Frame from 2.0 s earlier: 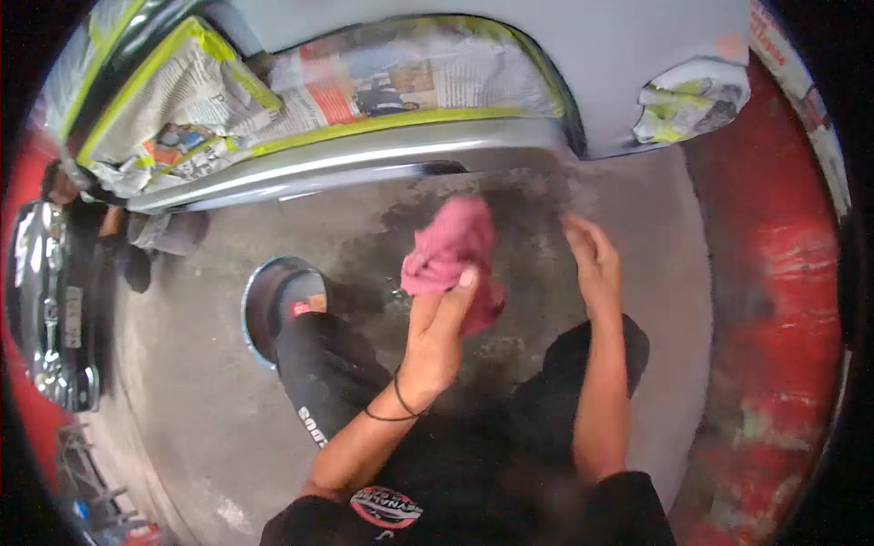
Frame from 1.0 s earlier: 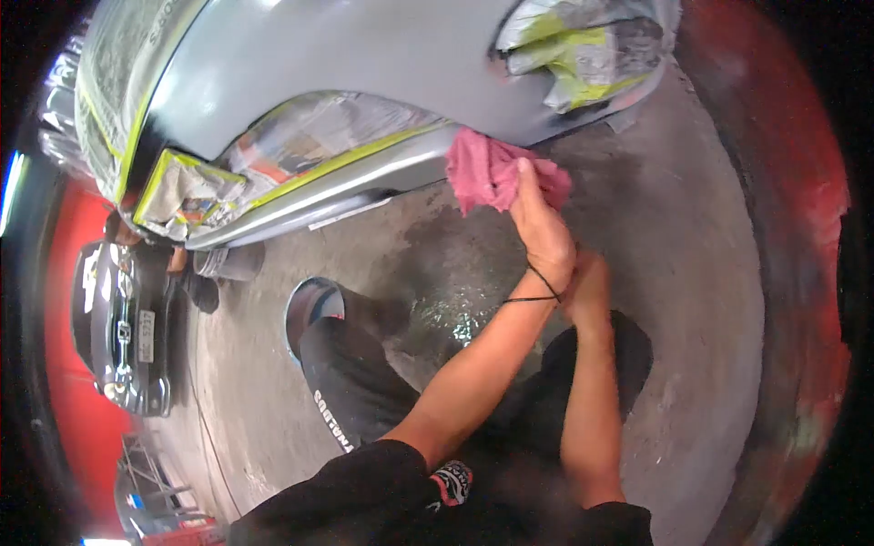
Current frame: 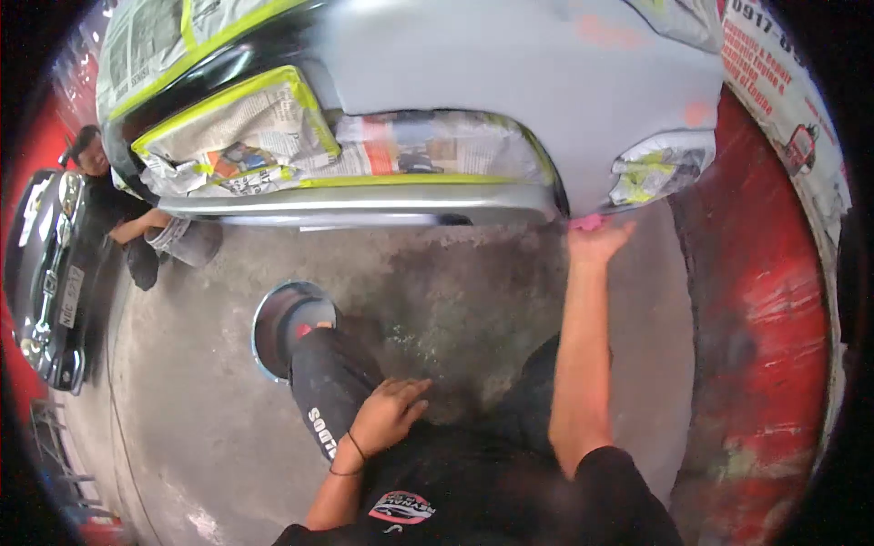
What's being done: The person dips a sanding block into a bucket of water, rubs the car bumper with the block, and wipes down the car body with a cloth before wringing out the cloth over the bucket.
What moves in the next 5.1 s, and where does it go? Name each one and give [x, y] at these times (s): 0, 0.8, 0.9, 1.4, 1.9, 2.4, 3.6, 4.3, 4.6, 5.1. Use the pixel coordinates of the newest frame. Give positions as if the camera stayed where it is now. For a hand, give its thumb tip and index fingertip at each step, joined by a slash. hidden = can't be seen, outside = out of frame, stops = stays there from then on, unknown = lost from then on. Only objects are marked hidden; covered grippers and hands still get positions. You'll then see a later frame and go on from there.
pink cloth: [589, 221] [632, 220] [634, 219] [678, 196] [668, 180] [643, 203] hidden [620, 198] [583, 218] [570, 297]
left hand: [427, 404]/[432, 380] [530, 224]/[578, 180] [591, 103]/[637, 53] [625, 48]/outside [629, 60]/outside [631, 51]/outside [603, 22]/outside [589, 5]/outside [585, 0]/outside [536, 6]/outside
right hand: [632, 224]/[608, 202] [651, 217]/[643, 204] [650, 221]/[643, 203] [681, 190]/[676, 175] [695, 158]/[670, 144] [673, 196]/[650, 172] [606, 208]/[584, 179] [599, 200]/[632, 171] [555, 228]/[606, 195] [589, 258]/[625, 219]

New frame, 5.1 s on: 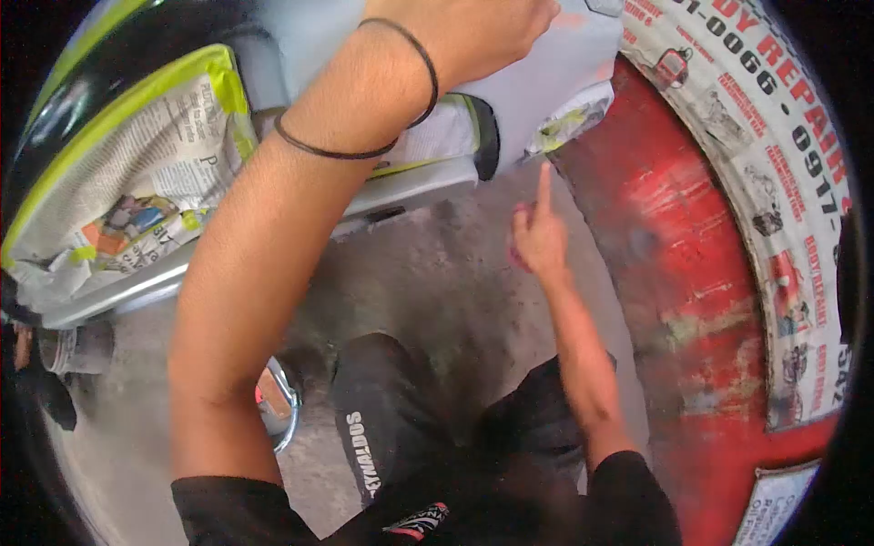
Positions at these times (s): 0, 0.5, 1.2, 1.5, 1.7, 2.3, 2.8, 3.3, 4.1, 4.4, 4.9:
pink cloth: [518, 251] [541, 235] [504, 278] [511, 290] [510, 283] [520, 282] [528, 281] [646, 117] [641, 67] [624, 60] [597, 51]
left hand: outside [547, 0]/outside [555, 13]/outside [562, 168]/[572, 154] [563, 178]/[572, 148] [572, 178]/[573, 143] [513, 280]/[510, 274] [640, 148]/[629, 110] [641, 79]/[641, 68] [600, 25]/[589, 12] [596, 89]/[588, 83]
right hand: [523, 211]/[549, 169] [553, 192]/[555, 141] [509, 275]/[495, 267] [510, 284]/[506, 285] [517, 286]/[511, 286] [510, 284]/[497, 284] [547, 264]/[530, 251] [535, 233]/[526, 220] [543, 246]/[532, 240] [552, 251]/[542, 244] [564, 246]/[554, 238]

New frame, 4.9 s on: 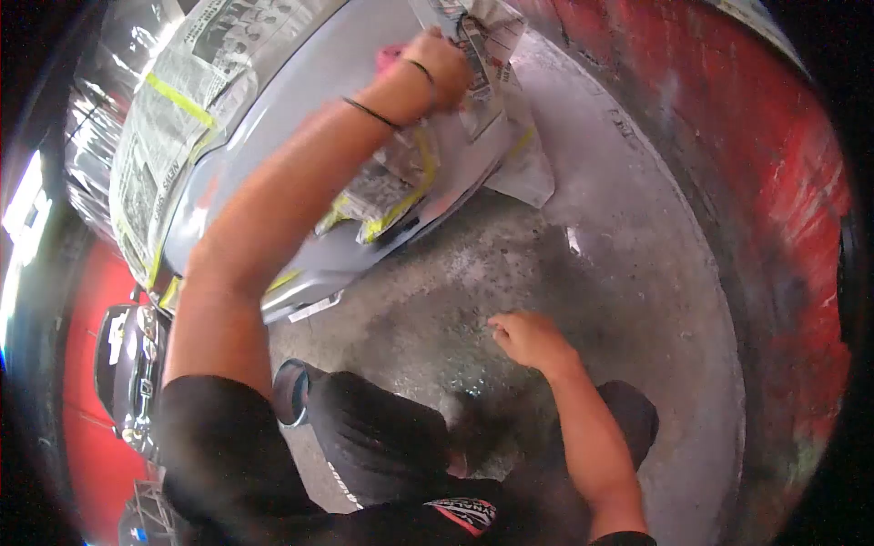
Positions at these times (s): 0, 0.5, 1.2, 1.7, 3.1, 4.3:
pink cloth: [392, 59] [367, 77] [327, 110] [369, 71] [340, 444] [406, 426]
blue-rimmed bucket: [296, 392] [296, 392] [296, 392] [296, 392] [277, 398] [366, 440]
left hand: [447, 96]/[445, 92] [460, 114]/[460, 96] [292, 165]/[323, 136] [364, 118]/[368, 68] [307, 400]/[296, 391] [368, 481]/[371, 477]
right hand: [499, 336]/[494, 324] [504, 333]/[500, 321] [528, 325]/[527, 314] [486, 337]/[484, 323] [339, 430]/[340, 428] [415, 450]/[423, 443]

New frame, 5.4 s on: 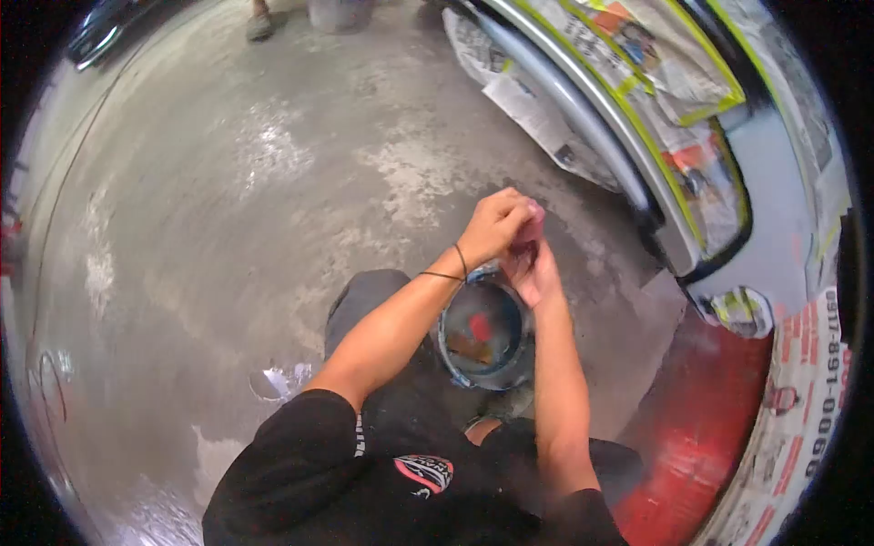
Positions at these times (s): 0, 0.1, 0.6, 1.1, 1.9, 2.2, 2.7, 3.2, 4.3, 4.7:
pink cloth: [530, 225] [511, 205] [461, 210] [448, 219] [451, 198] [436, 203] [431, 197] [430, 220] [569, 263] [583, 271]
blue-rimmed bucket: [488, 329] [488, 329] [488, 329] [488, 329] [488, 329] [488, 329] [488, 329] [488, 329] [494, 328] [479, 293]
left hand: [529, 212]/[532, 221] [520, 223]/[517, 225] [435, 203]/[445, 163] [438, 225]/[430, 219] [451, 194]/[450, 181] [441, 209]/[430, 207] [423, 199]/[427, 175] [440, 206]/[425, 201] [478, 278]/[473, 272] [454, 244]/[446, 239]
right hand: [545, 230]/[513, 225] [543, 207]/[505, 204] [447, 209]/[436, 202] [457, 225]/[458, 219] [442, 225]/[449, 230] [451, 221]/[453, 214] [436, 215]/[441, 210] [427, 251]/[429, 255] [557, 278]/[569, 267] [589, 272]/[585, 279]

